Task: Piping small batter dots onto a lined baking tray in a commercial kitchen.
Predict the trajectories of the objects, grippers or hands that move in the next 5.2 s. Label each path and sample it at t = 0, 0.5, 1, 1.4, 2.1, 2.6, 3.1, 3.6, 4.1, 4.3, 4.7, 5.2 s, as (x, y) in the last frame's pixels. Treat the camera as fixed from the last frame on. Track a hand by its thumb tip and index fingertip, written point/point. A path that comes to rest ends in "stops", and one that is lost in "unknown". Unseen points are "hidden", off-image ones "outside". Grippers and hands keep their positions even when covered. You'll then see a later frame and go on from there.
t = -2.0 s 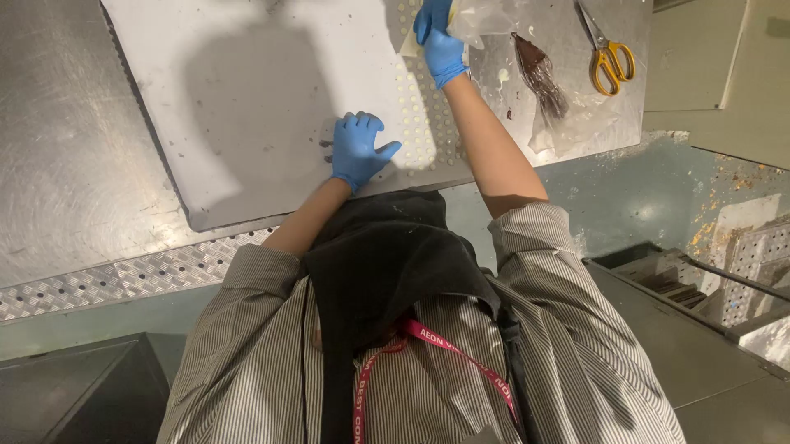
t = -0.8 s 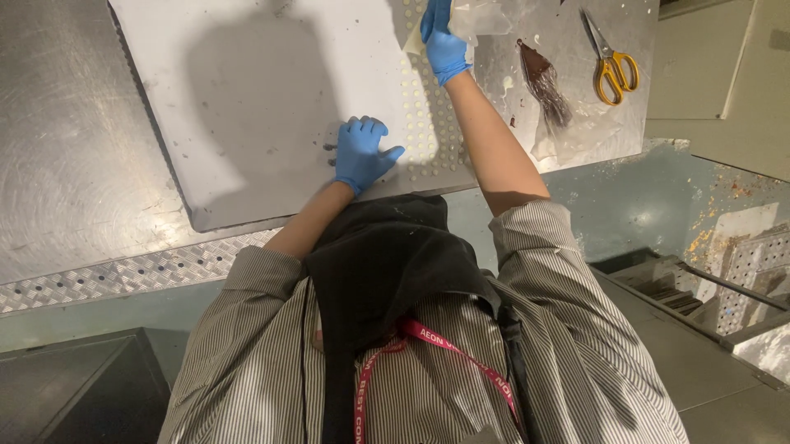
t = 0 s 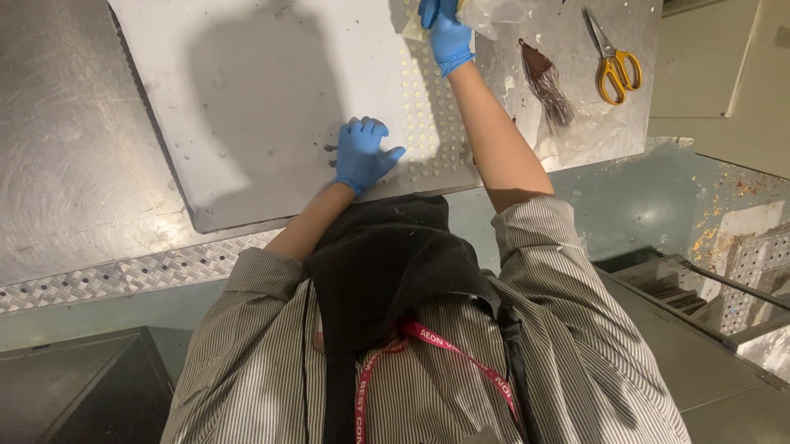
clear piping bag of pale yellow batter: (467, 9) (461, 8) (461, 4) (460, 1) outside outside outside outside outside outside outside outside
right hand: outside/(433, 13) outside unknown

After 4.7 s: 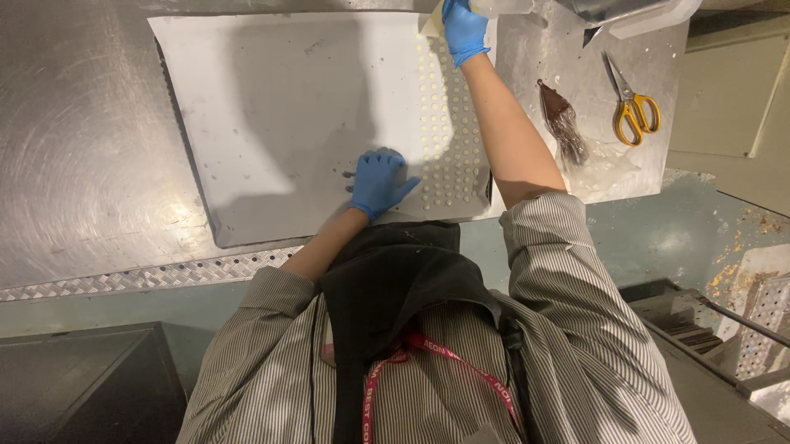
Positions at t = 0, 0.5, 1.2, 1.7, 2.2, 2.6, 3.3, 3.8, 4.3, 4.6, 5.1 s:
clear piping bag of pale yellow batter: (478, 6) (476, 2) (464, 2) (461, 8) (463, 9) (466, 20) (477, 18) (464, 38) (476, 34) (464, 51) (466, 50)
right hand: outside outside/(441, 2) outside outside outside (440, 8)/(437, 13) (450, 5)/(441, 17) (443, 24)/(445, 2) (456, 13)/(440, 33) (439, 41)/(440, 22) (443, 34)/(441, 18)

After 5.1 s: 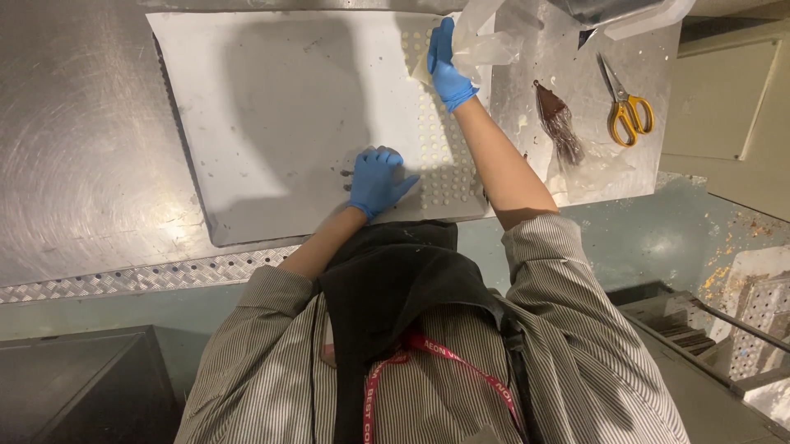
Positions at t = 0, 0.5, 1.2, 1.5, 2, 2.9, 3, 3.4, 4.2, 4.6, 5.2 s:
clear piping bag of pale yellow batter: (464, 52) (463, 68) (471, 69) (460, 80) (474, 78) (472, 93) (474, 95) (466, 108) (474, 118) (467, 121) (472, 132)
right hand: (441, 35)/(440, 19) (439, 44)/(431, 52) (449, 47)/(437, 74) (438, 64)/(431, 60) (448, 54)/(441, 84) (446, 72)/(440, 100) (447, 75)/(441, 107) (443, 87)/(440, 106) (448, 97)/(444, 119) (445, 100)/(443, 119) (447, 108)/(440, 134)

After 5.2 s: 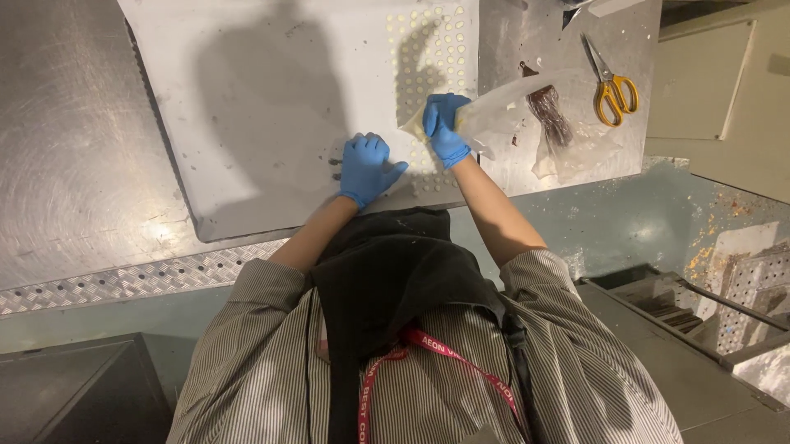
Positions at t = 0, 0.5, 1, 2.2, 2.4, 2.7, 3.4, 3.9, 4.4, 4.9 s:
clear piping bag of pale yellow batter: (464, 120) (455, 123) (465, 134) (471, 145) (529, 169) (589, 203) (499, 158) (493, 146) (495, 131) (484, 124)
left hand: (405, 166)/(384, 157) (404, 165)/(384, 157) (390, 155)/(382, 150) (530, 174)/(530, 164) (549, 213)/(558, 207) (490, 181)/(515, 148) (106, 127)/(128, 147) (125, 125)/(154, 151) (145, 108)/(159, 135) (152, 100)/(164, 134)
right hand: (438, 96)/(431, 123) (433, 101)/(431, 121) (441, 108)/(436, 139) (495, 129)/(486, 114) (561, 166)/(553, 147) (618, 219)/(623, 203) (518, 136)/(487, 147) (495, 115)/(462, 136) (489, 93)/(464, 118) (489, 88)/(458, 111)

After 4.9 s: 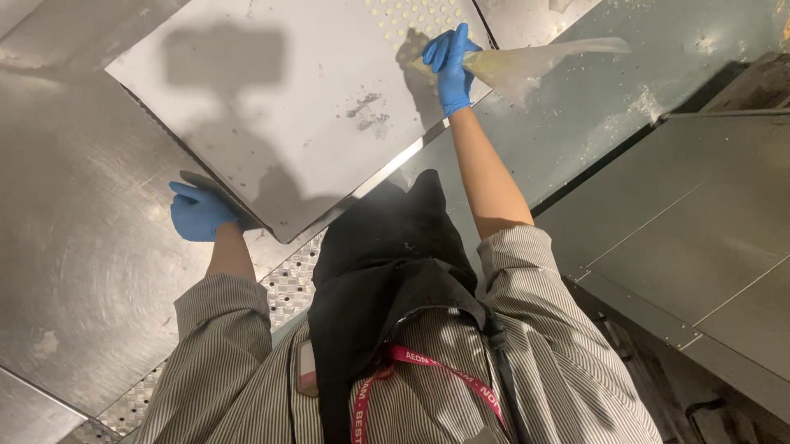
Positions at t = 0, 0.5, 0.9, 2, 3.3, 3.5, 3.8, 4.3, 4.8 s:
clear piping bag of pale yellow batter: (476, 64) (478, 83) (469, 80) (474, 80) (492, 99) (483, 105) (479, 103) (492, 96) (487, 116)
right hand: (466, 21)/(443, 61) (474, 47)/(445, 81) (461, 41)/(437, 75) (468, 44)/(445, 79) (506, 72)/(470, 91) (489, 70)/(457, 97) (482, 70)/(456, 93) (502, 70)/(461, 87) (489, 81)/(458, 109)

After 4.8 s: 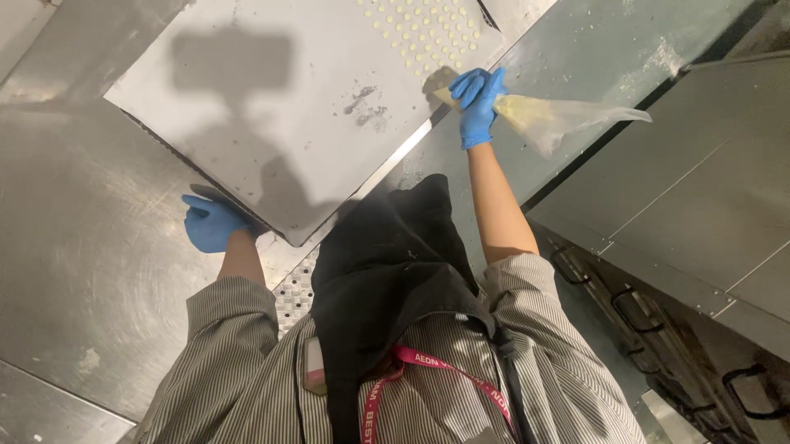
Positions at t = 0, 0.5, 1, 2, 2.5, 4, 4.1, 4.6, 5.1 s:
clear piping bag of pale yellow batter: (501, 106) (498, 108) (499, 104) (490, 117) (497, 112) (488, 90) (488, 92) (479, 79) (488, 70)
right hand: (502, 68)/(470, 100) (493, 70)/(466, 102) (498, 66)/(466, 99) (479, 82)/(460, 120) (487, 77)/(456, 113) (471, 55)/(453, 91) (474, 55)/(453, 91) (461, 42)/(445, 81) (467, 32)/(446, 76)

